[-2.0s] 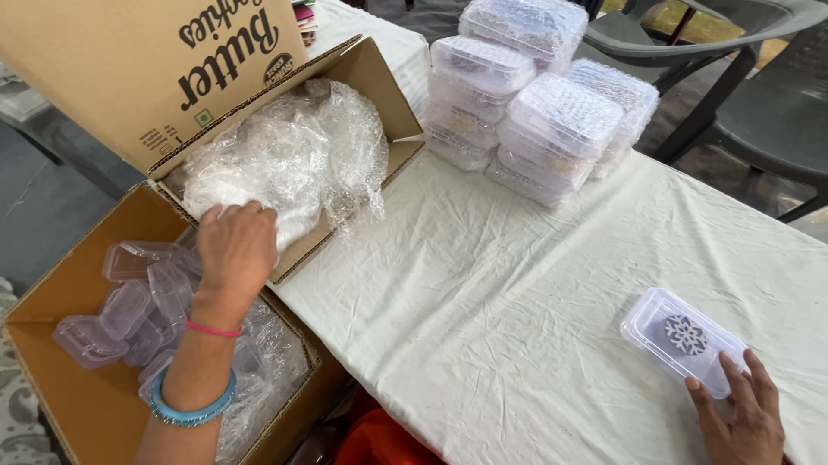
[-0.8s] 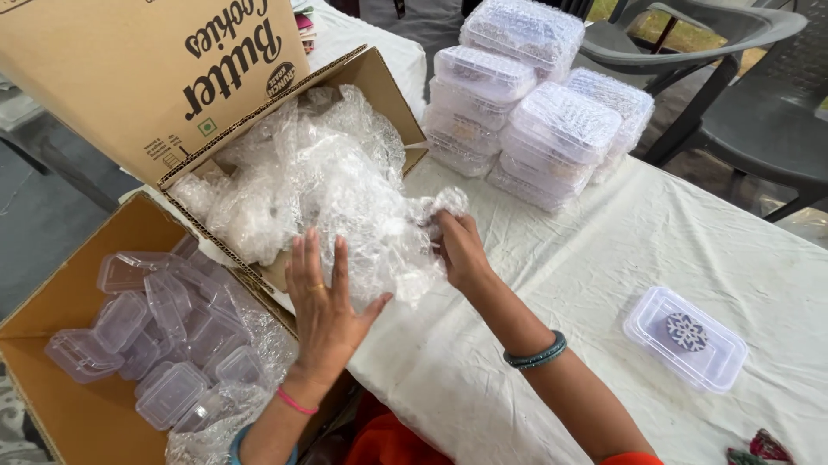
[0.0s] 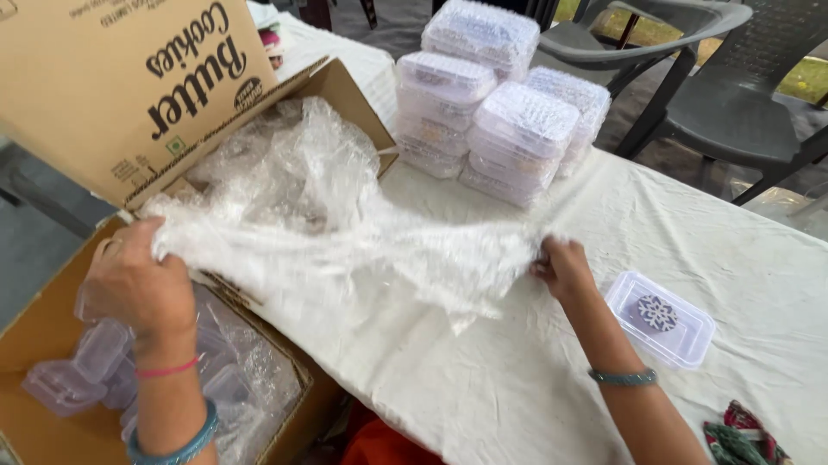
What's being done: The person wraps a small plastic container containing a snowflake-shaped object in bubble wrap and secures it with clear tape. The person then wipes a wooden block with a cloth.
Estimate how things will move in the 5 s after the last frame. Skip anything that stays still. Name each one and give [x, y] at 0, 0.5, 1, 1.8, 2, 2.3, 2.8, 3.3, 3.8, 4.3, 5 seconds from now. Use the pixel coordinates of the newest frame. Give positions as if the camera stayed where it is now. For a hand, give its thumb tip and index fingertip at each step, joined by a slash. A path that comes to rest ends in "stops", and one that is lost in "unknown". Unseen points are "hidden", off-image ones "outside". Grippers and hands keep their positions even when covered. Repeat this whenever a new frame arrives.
clear bubble wrap sheet: [252, 258] [241, 239] [292, 321] [347, 309] [357, 301] [385, 311] [463, 338] [463, 346] [540, 377] [569, 382] [570, 368]
crumpled bubble wrap sheet: [446, 265] [449, 294] [431, 319] [327, 201] [297, 200] [294, 215] stops
left hand: [154, 250]/[162, 220] [157, 227]/[145, 186] [203, 352]/[243, 311] [355, 317]/[367, 297] [366, 324]/[372, 298] [401, 315]/[414, 302] [501, 400]/[542, 401] [509, 455]/[548, 418] [551, 362]/[560, 294] [588, 286]/[583, 290] [518, 253]/[512, 262]
right hand: [551, 232]/[549, 239] [526, 263]/[541, 217] [418, 268]/[405, 256] [262, 223]/[272, 200] [298, 195]/[295, 175] [453, 305]/[414, 252] [580, 335]/[578, 323] [513, 334]/[522, 287] [582, 324]/[587, 300] [583, 337]/[646, 303] [679, 330]/[674, 316]

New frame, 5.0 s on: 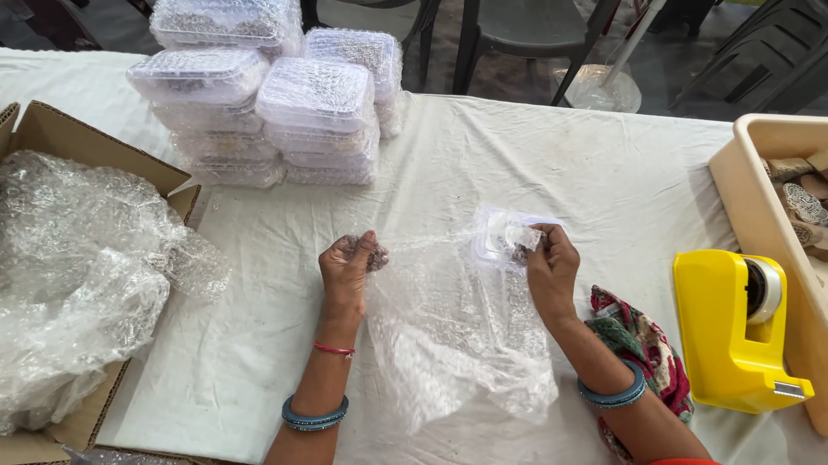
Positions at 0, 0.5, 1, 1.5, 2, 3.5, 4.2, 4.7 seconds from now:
clear bubble wrap sheet: [459, 323] [450, 339] [459, 347] [435, 325] [304, 342] [411, 325] [445, 373] [504, 330]
left hand: [371, 233]/[370, 245] [369, 222]/[327, 210] [428, 254]/[423, 251] [357, 228]/[355, 251] [366, 247]/[361, 254] [359, 234]/[344, 204] [453, 287]/[459, 274] [448, 192]/[449, 188]
right hand: [536, 243]/[528, 233] [510, 241]/[509, 260] [510, 244]/[509, 262] [504, 237]/[509, 220] [401, 420]/[388, 335] [497, 281]/[477, 253] [518, 288]/[483, 274] [583, 255]/[564, 232]

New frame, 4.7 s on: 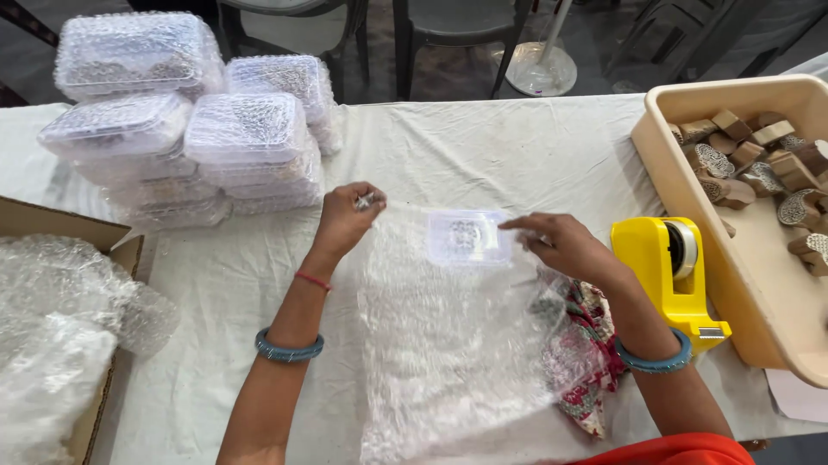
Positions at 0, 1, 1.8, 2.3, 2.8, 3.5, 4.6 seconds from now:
clear bubble wrap sheet: [459, 329] [454, 282] [441, 262] [451, 249] [459, 267] [464, 269] [442, 268]
left hand: [385, 205]/[385, 200] [377, 175]/[375, 170] [387, 173]/[381, 170] [478, 234]/[488, 210] [407, 250]/[418, 215] [396, 265]/[421, 208] [393, 244]/[405, 190]
right hand: [519, 245]/[499, 226] [521, 196]/[512, 185] [462, 282]/[461, 215] [481, 282]/[475, 231] [544, 268]/[532, 259] [571, 296]/[559, 253] [460, 248]/[459, 217]

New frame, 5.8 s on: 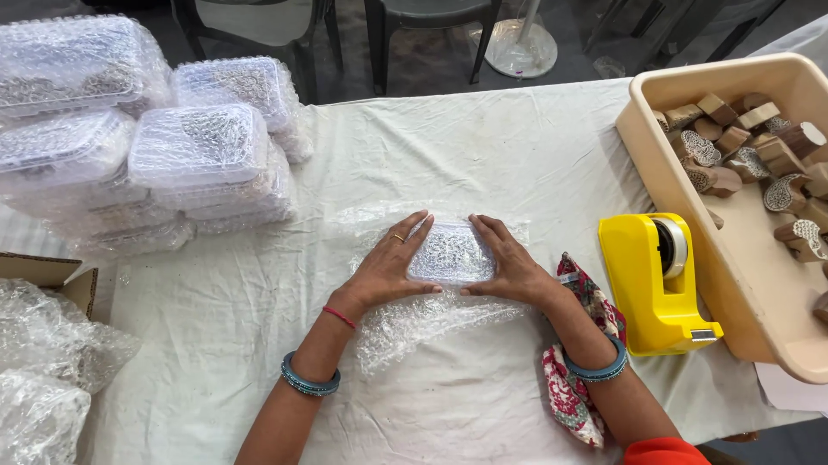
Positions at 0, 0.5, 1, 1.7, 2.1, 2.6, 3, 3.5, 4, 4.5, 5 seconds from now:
small clear plastic container with snowflake block: [450, 252] [449, 252] [450, 264] [429, 270] [429, 270] [429, 270] [429, 270] [432, 269] [429, 273] [414, 274] [409, 279]
clear bubble wrap sheet: [433, 282] [431, 286] [440, 295] [434, 274] [427, 290] [425, 284] [430, 293] [436, 298] [429, 306] [413, 307] [411, 319]
left hand: [443, 297]/[430, 217] [437, 293]/[429, 218] [421, 262]/[404, 225] [351, 314]/[323, 275] [326, 308]/[316, 270] [301, 300]/[303, 280] [433, 296]/[419, 237] [393, 277]/[408, 268] [398, 289]/[404, 284] [386, 304]/[392, 294] [388, 303]/[392, 280]
right hand: [464, 296]/[471, 216] [466, 294]/[475, 217] [485, 272]/[483, 231] [515, 286]/[538, 240] [573, 300]/[585, 274] [466, 321]/[445, 297] [438, 353]/[427, 326] [511, 279]/[511, 259] [536, 259]/[530, 251] [413, 308]/[405, 267] [412, 309]/[405, 268]

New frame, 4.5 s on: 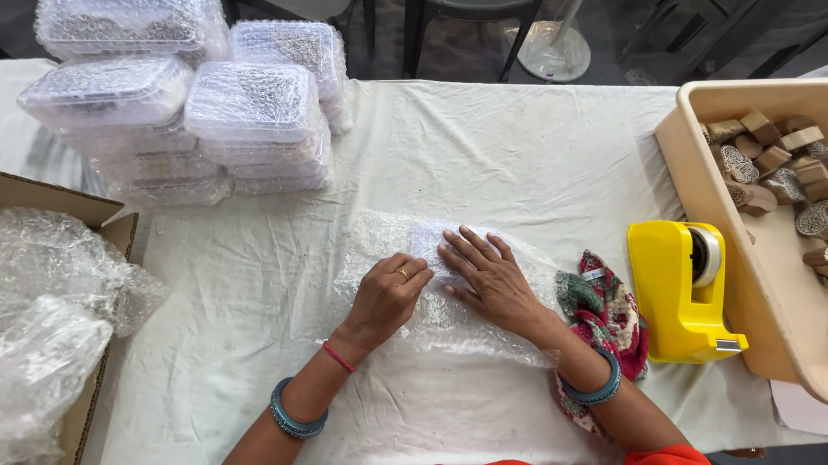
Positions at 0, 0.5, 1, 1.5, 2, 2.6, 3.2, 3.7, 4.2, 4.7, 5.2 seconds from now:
clear bubble wrap sheet: [446, 287] [443, 298] [450, 297] [449, 294] [453, 301] [451, 281] [446, 273] [454, 268] [456, 264] [443, 267] [450, 264]
left hand: [421, 280]/[427, 272] [421, 280]/[429, 258] [421, 285]/[428, 253] [420, 290]/[424, 261] [426, 296]/[423, 265] [436, 295]/[445, 277] [455, 340]/[434, 274] [413, 240]/[404, 247] [399, 295]/[384, 223] [348, 247]/[341, 264] [478, 292]/[470, 244]
right hand: [445, 288]/[441, 247] [444, 289]/[441, 249] [453, 291]/[470, 235] [453, 292]/[468, 235] [461, 325]/[466, 266] [485, 309]/[478, 301] [476, 242]/[478, 258] [480, 241]/[485, 245] [482, 236]/[494, 247] [478, 237]/[492, 250] [483, 236]/[492, 242]

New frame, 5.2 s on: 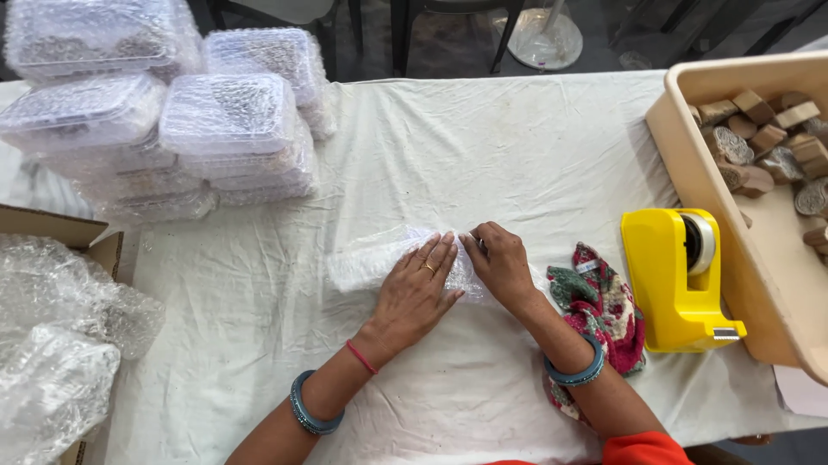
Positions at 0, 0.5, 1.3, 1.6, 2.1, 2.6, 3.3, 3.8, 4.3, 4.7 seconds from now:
clear bubble wrap sheet: [433, 265] [451, 270] [450, 269] [448, 268] [445, 269] [449, 269] [446, 268] stops
left hand: [463, 292]/[452, 244] [453, 272]/[453, 241] [446, 248]/[443, 210] [446, 241]/[441, 240] [446, 244]/[452, 218] [443, 267]/[442, 231] [432, 246]/[420, 242] [432, 241]/[421, 238] [429, 239]/[417, 229] [430, 254]/[426, 250]
right hand: [467, 234]/[475, 240] [506, 246]/[501, 235] [507, 233]/[505, 221] [495, 257]/[499, 254] [462, 265]/[466, 239] [473, 258]/[473, 247] [480, 253]/[491, 256] [485, 251]/[486, 248] [480, 250]/[465, 233] [464, 261]/[468, 249]

